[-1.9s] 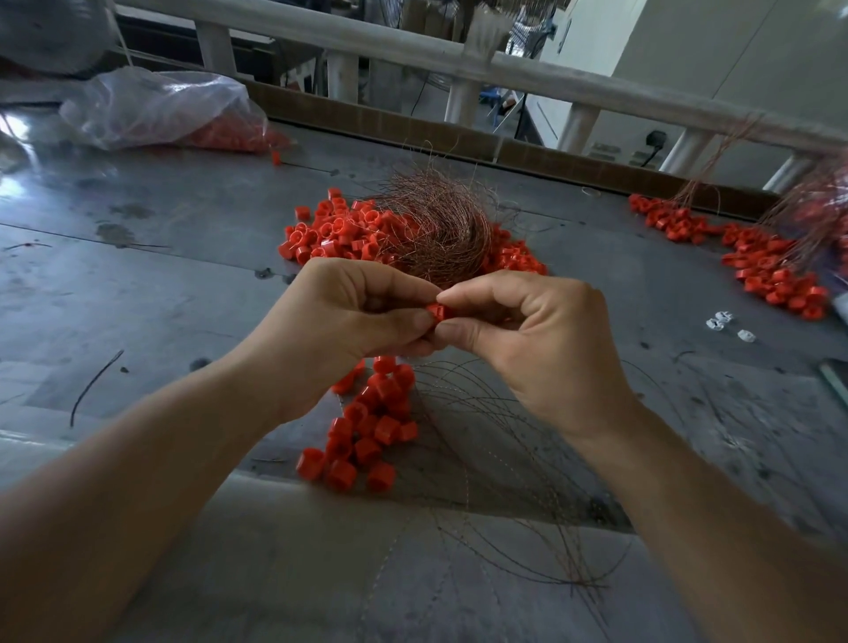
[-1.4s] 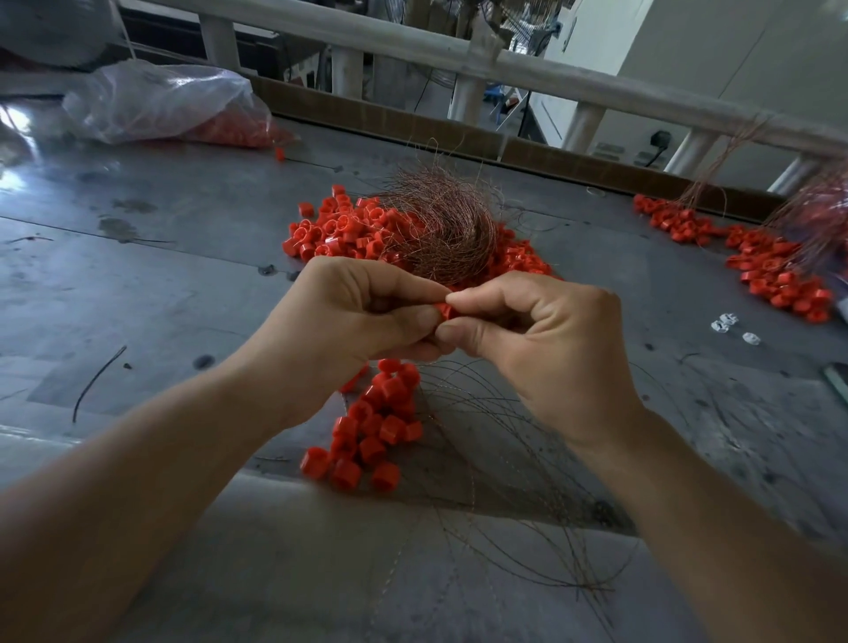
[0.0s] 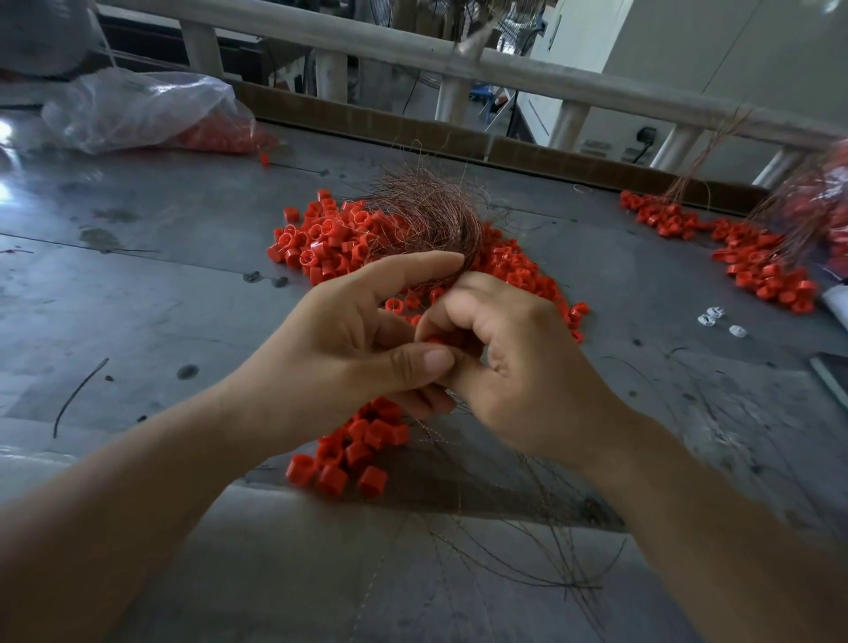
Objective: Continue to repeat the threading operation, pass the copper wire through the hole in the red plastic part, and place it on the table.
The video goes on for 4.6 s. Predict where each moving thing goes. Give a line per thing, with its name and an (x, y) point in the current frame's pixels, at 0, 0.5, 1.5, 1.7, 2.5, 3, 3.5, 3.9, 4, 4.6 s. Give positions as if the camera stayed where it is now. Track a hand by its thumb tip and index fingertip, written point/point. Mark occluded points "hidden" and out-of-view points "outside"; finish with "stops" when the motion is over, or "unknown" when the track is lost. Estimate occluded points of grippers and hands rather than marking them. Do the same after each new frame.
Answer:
red plastic cap: hidden (410, 319) (358, 382) stops
red plastic cap: hidden hidden hidden (331, 294) (387, 291) (390, 296) (405, 298) (414, 312) (413, 303) (410, 304)
thin copper wire: (427, 427) (443, 385) (465, 398) (465, 398) hidden hidden hidden hidden hidden hidden
left hand: (473, 358)/(471, 255) (439, 313)/(435, 230) (352, 300)/(354, 275) (356, 301)/(350, 287) (392, 299)/(404, 275) (393, 303)/(409, 280) (409, 310)/(435, 267) (419, 326)/(461, 245) (419, 315)/(453, 260) (375, 284)/(391, 232)
right hand: (423, 351)/(413, 347) (396, 343)/(392, 302) (423, 355)/(444, 365) (424, 337)/(449, 350) (419, 298)/(424, 241) (456, 277)/(447, 259) (454, 270)/(445, 257) (448, 277)/(444, 271) (445, 280)/(442, 272) (469, 258)/(466, 260)

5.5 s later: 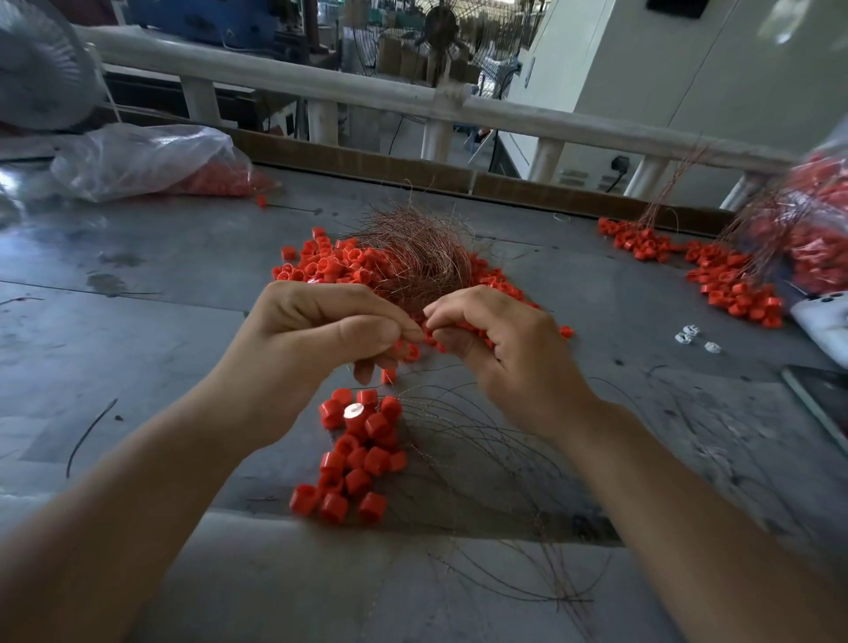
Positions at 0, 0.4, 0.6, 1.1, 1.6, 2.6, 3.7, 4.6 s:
red plastic cap: (395, 350) (397, 360) (389, 354) (383, 339) (413, 352) (406, 318) (416, 326) (418, 329)
thin copper wire: (424, 327) (427, 332) (431, 327) (488, 300) (422, 346) (440, 317) (437, 320) (438, 325)
left hand: (394, 335)/(430, 334) (397, 347)/(420, 344) (395, 347)/(409, 337) (383, 330)/(406, 331) (412, 338)/(436, 332) (414, 352)/(432, 306) (412, 361)/(451, 306) (406, 356)/(445, 302)
right hand: (430, 324)/(426, 322) (429, 326)/(429, 333) (447, 313)/(449, 319) (567, 229)/(574, 290) (390, 354)/(422, 355) (441, 313)/(451, 329) (429, 324)/(446, 334) (428, 327)/(448, 343)

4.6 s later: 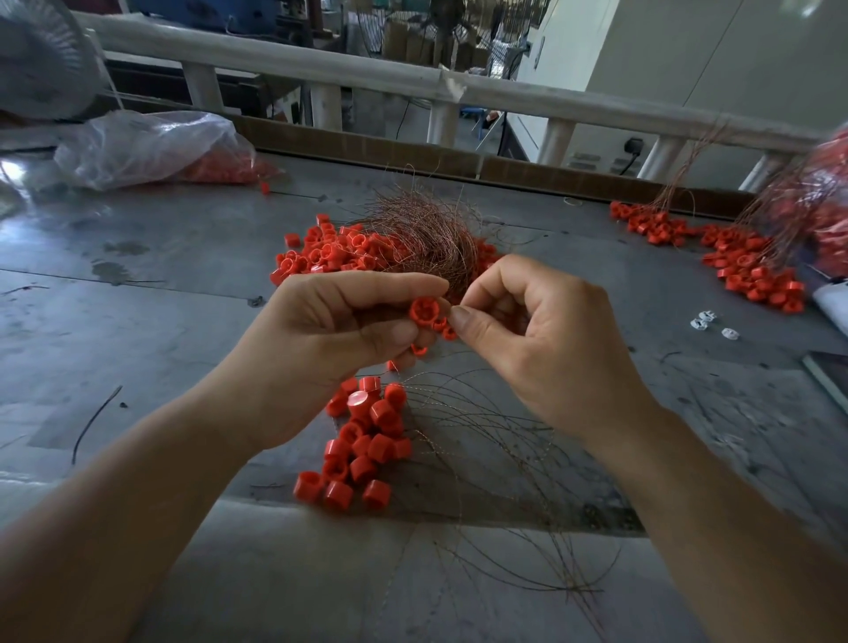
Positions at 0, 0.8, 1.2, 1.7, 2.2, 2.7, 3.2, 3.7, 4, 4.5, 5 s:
red plastic cap: (425, 310) (422, 310) (423, 301) (430, 322) (436, 327) (437, 330) (425, 323) (422, 323) (426, 326) (428, 330) (433, 348)
thin copper wire: (447, 306) (443, 308) (443, 321) (488, 295) (473, 331) hidden hidden hidden hidden hidden (317, 390)
small red plastic insert: hidden hidden hidden hidden hidden (488, 296) (445, 310) (430, 322) (432, 326) (431, 330) (437, 348)
left hand: (413, 338)/(453, 281) (414, 335)/(448, 277) (409, 330)/(445, 292) (418, 347)/(454, 317) (426, 354)/(457, 320) (423, 350)/(461, 314) (420, 346)/(450, 317) (417, 347)/(439, 317) (419, 344)/(449, 312) (423, 352)/(450, 316) (441, 379)/(442, 329)
right hand: (436, 310)/(457, 325) (435, 312)/(455, 327) (433, 323)/(430, 331) (520, 266)/(526, 282) (502, 329)/(506, 323) (493, 293)/(475, 282) (438, 327)/(429, 293) (418, 340)/(416, 301) (422, 341)/(420, 297) (423, 342)/(421, 307) (418, 366)/(396, 317)

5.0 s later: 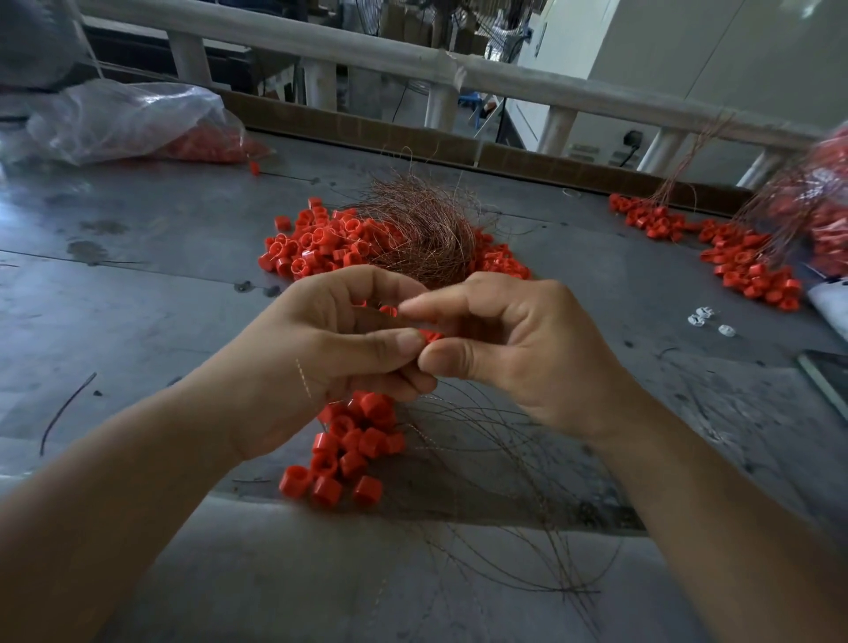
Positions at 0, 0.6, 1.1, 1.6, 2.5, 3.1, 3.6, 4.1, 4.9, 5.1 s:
red plastic cap: (429, 338) hidden hidden (404, 295) hidden hidden (329, 389) stops
thin copper wire: (305, 381) (320, 385) (284, 387) (265, 330) (425, 294) (442, 367) (441, 381) (441, 381) hidden hidden
small red plastic insert: (435, 338) hidden hidden (410, 296) hidden hidden hidden hidden hidden hidden
left hand: (438, 371)/(439, 318) (458, 351)/(453, 275) (440, 348)/(443, 293) (393, 286)/(425, 236) (336, 278)/(362, 250) (395, 371)/(404, 333) (341, 303)/(351, 298) (330, 301)/(335, 282) (361, 286)/(366, 275) (368, 289)/(371, 277)
right hand: (413, 357)/(391, 305) (400, 347)/(403, 347) (380, 364)/(395, 352) (424, 320)/(391, 300) (471, 319)/(481, 334) (480, 378)/(493, 387) (472, 364)/(515, 375) (471, 319)/(503, 342) (462, 304)/(441, 277) (476, 292)/(461, 265)

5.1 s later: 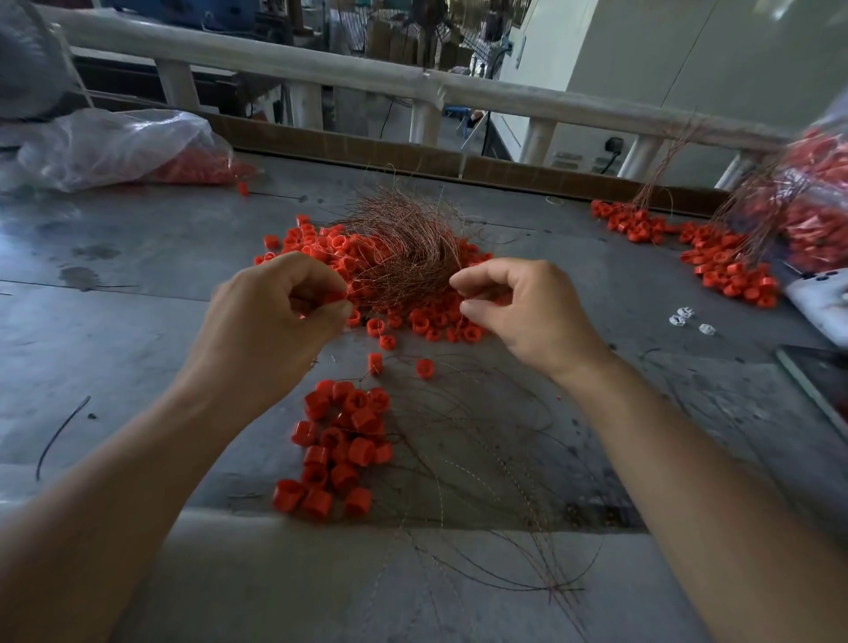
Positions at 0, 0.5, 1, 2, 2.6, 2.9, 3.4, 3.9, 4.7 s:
red plastic cap: (338, 298) (358, 304) (365, 307) (379, 313) (392, 317) (391, 319) (382, 304) (394, 308) (403, 314)
thin copper wire: (454, 289) (475, 268) (472, 244) (412, 304) (457, 279) (427, 292) (425, 296) (422, 301) (423, 312)
left hand: (352, 305)/(355, 293) (381, 327)/(383, 286) (419, 358)/(437, 309) (369, 305)/(397, 297) (402, 350)/(401, 306) (404, 352)/(404, 306) (383, 319)/(400, 284) (392, 349)/(416, 294) (388, 340)/(424, 292)
right hand: (458, 303)/(443, 278) (464, 275)/(472, 256) (441, 307)/(440, 291) (409, 323)/(417, 293) (463, 269)/(458, 273) (448, 283)/(444, 287) (445, 289)/(440, 291) (427, 297)/(429, 303) (418, 314)/(421, 324)

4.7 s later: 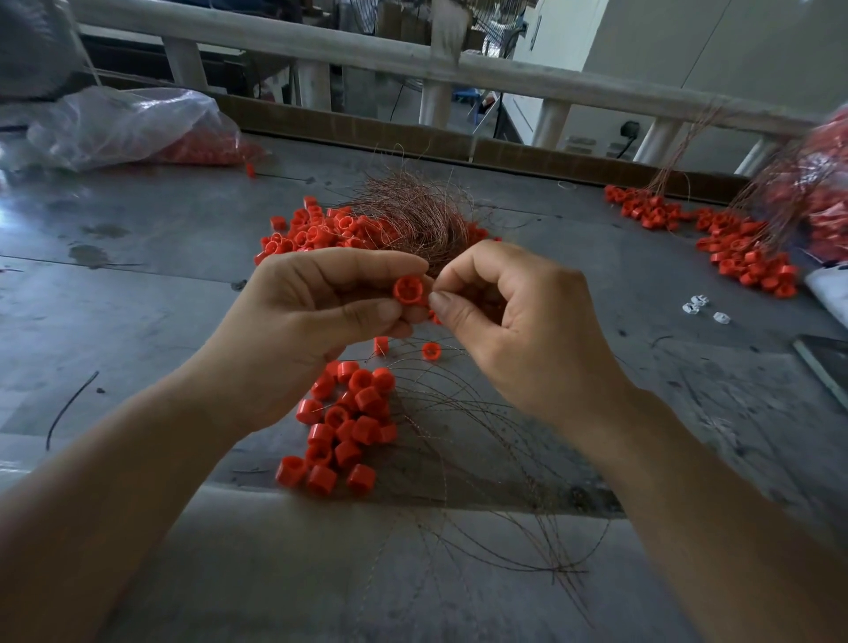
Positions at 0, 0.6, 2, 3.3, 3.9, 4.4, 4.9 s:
red plastic cap: (409, 289) (410, 289) (403, 286) (408, 300) (403, 296) (412, 305) (413, 306)
thin copper wire: (431, 288) (432, 288) (428, 284) (438, 316) (448, 307) (457, 317) hidden
left hand: (394, 315)/(432, 266) (392, 313)/(431, 262) (403, 318)/(426, 269) (406, 325)/(431, 283) (389, 330)/(426, 289) (397, 333)/(435, 292) (400, 333)/(432, 304)
right hand: (426, 291)/(428, 301) (426, 292)/(432, 301) (425, 289)/(426, 294) (406, 336)/(430, 308) (503, 301)/(496, 292) (484, 297)/(486, 294) (454, 275)/(441, 267)

